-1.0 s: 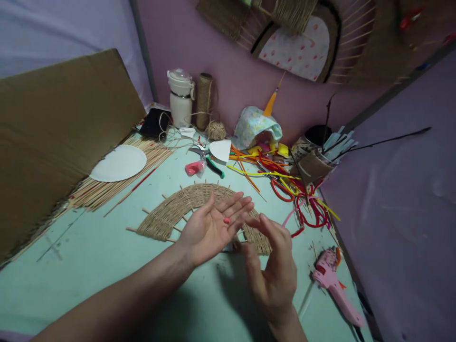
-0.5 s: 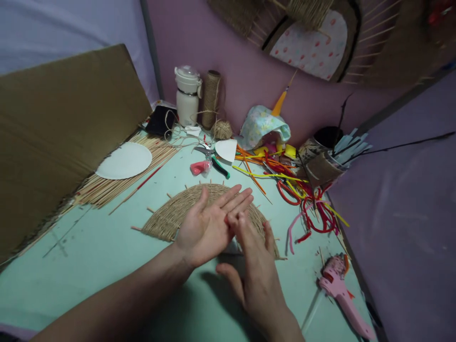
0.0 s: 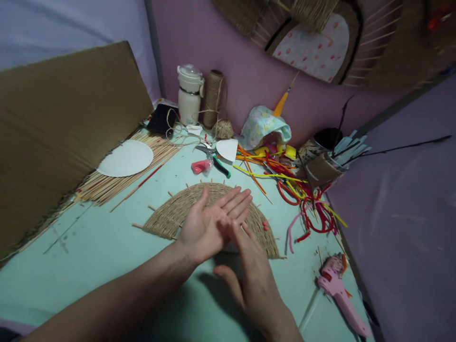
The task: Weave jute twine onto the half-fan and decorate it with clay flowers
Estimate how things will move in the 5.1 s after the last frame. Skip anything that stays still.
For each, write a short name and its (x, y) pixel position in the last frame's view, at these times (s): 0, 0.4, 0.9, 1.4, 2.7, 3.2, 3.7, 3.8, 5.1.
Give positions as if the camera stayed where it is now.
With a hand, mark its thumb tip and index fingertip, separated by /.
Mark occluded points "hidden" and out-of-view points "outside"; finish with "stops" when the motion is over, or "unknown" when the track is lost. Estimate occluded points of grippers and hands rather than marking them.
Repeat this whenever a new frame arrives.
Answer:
small pink clay ball: (226, 224) (222, 226) (221, 228) (220, 230) hidden (223, 225) (221, 229) (220, 230) (267, 243)
left hand: (212, 187)/(242, 189) (217, 191)/(244, 191) (221, 191)/(242, 190) (226, 196)/(246, 195) (212, 188)/(245, 192) (211, 188)/(241, 189) (217, 190)/(249, 196) (217, 191)/(249, 195) (266, 241)/(265, 237)
right hand: (214, 272)/(232, 224) (225, 267)/(244, 224) (227, 265)/(246, 227) (232, 259)/(243, 227) (203, 284)/(223, 230) (208, 277)/(231, 225) (210, 279)/(232, 230) (219, 272)/(242, 226) (270, 252)/(294, 233)

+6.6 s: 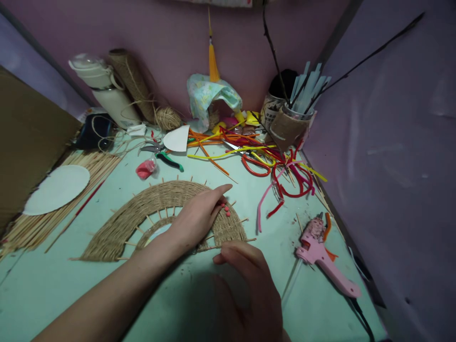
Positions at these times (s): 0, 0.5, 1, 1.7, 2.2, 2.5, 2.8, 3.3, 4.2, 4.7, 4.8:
left hand: (224, 205)/(233, 187) (222, 205)/(231, 189) (217, 205)/(227, 192) (217, 208)/(227, 193) (214, 211)/(227, 194) (215, 211)/(227, 195) (215, 212)/(227, 194) (214, 216)/(228, 198) (184, 205)/(189, 187) (150, 178)/(133, 158) (148, 175)/(132, 157)
right hand: (225, 277)/(224, 252) (224, 278)/(224, 254) (221, 278)/(221, 254) (221, 270)/(220, 246) (211, 262)/(212, 242) (210, 261)/(212, 241) (210, 263)/(212, 241) (209, 263)/(212, 241) (280, 250)/(263, 240) (190, 295)/(179, 292) (191, 291)/(180, 290)

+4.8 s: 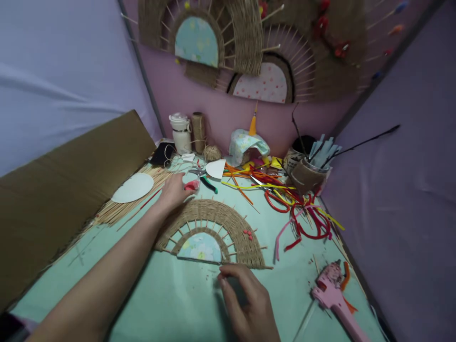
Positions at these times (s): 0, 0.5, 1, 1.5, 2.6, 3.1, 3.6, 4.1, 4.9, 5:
pink clay lump in plastic wrap: (191, 185) (202, 201) (207, 228) (210, 233) hidden (172, 185) stops
small pink clay ball: hidden hidden hidden hidden (220, 226) (208, 226) (199, 219) stops
left hand: (195, 190)/(188, 175) (199, 202)/(205, 200) (201, 224)/(214, 213) (202, 229)/(217, 218) (185, 192)/(187, 185) (209, 229)/(211, 232) (203, 212)/(203, 224) (201, 215)/(202, 218) (199, 211)/(206, 210) (199, 212)/(206, 209)
right hand: (226, 282)/(219, 276) (214, 237)/(209, 230) (213, 230)/(207, 224) (210, 234)/(205, 230) (218, 225)/(220, 229) (208, 238)/(208, 224) (215, 237)/(214, 222) (215, 236)/(212, 227) (213, 236)/(207, 228) (213, 237)/(206, 230)

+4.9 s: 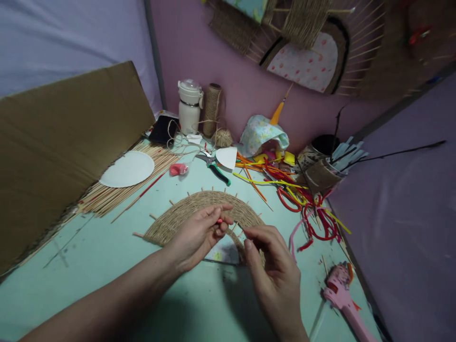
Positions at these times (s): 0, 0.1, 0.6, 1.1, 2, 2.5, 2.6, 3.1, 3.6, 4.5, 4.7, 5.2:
small pink clay ball: (219, 220) (220, 221) (218, 225) (216, 229) (214, 227) (213, 225) (212, 226) (207, 229) (201, 232) (202, 226) hidden hidden
left hand: (221, 208)/(231, 208) (220, 208)/(230, 206) (222, 219)/(232, 212) (217, 211)/(226, 214) (188, 184)/(220, 182) (192, 187)/(225, 188) (197, 191)/(232, 195) (200, 195)/(233, 198) (193, 189)/(227, 188) (191, 189)/(226, 189) (189, 187)/(223, 186) (192, 188)/(226, 189)
right hand: (248, 243)/(243, 234) (248, 243)/(242, 235) (246, 245)/(239, 238) (240, 249)/(233, 239) (188, 287)/(207, 229) (187, 286)/(214, 223) (184, 296)/(213, 225) (186, 308)/(216, 228) (193, 295)/(227, 227) (186, 295)/(210, 228) stops

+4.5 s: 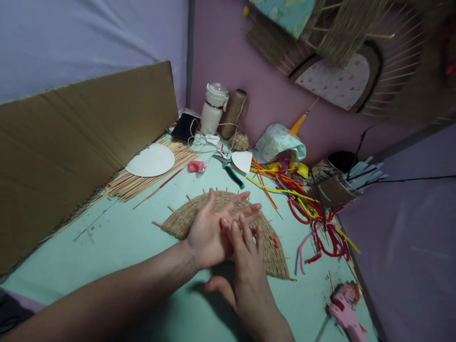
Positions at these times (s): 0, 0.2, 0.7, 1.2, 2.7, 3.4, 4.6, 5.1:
small pink clay ball: (224, 222) hidden hidden hidden (261, 245) (275, 238) stops
left hand: (215, 186)/(247, 191) (213, 184)/(244, 187) (215, 185)/(246, 191) (215, 186)/(247, 191) (264, 228)/(266, 224) (280, 242)/(285, 226) (277, 242)/(279, 225) (274, 248)/(279, 235)
right hand: (205, 284)/(234, 225) (207, 284)/(237, 227) (206, 286)/(238, 226) (209, 285)/(237, 228) (268, 253)/(287, 233) (356, 291)/(393, 280) unknown

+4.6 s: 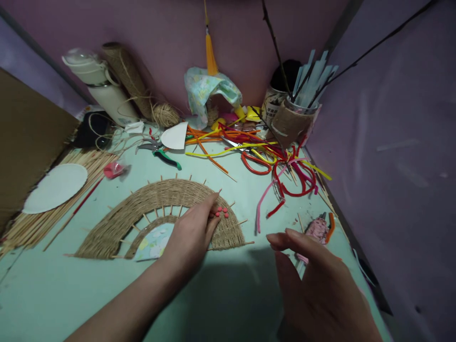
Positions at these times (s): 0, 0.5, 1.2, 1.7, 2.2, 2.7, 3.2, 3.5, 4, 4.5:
pink clay lump in plastic wrap: (114, 170) (114, 170) (114, 170) (114, 170) (114, 170) (113, 169) (147, 235) (140, 247) (149, 248) (152, 250)
left hand: (218, 216)/(219, 196) (211, 227)/(217, 209) (212, 230)/(219, 210) (207, 231)/(211, 210) (103, 180)/(90, 164) (118, 174)/(120, 168) (146, 250)/(158, 226) (153, 259)/(165, 232) (156, 254)/(172, 232) (160, 256)/(170, 237)

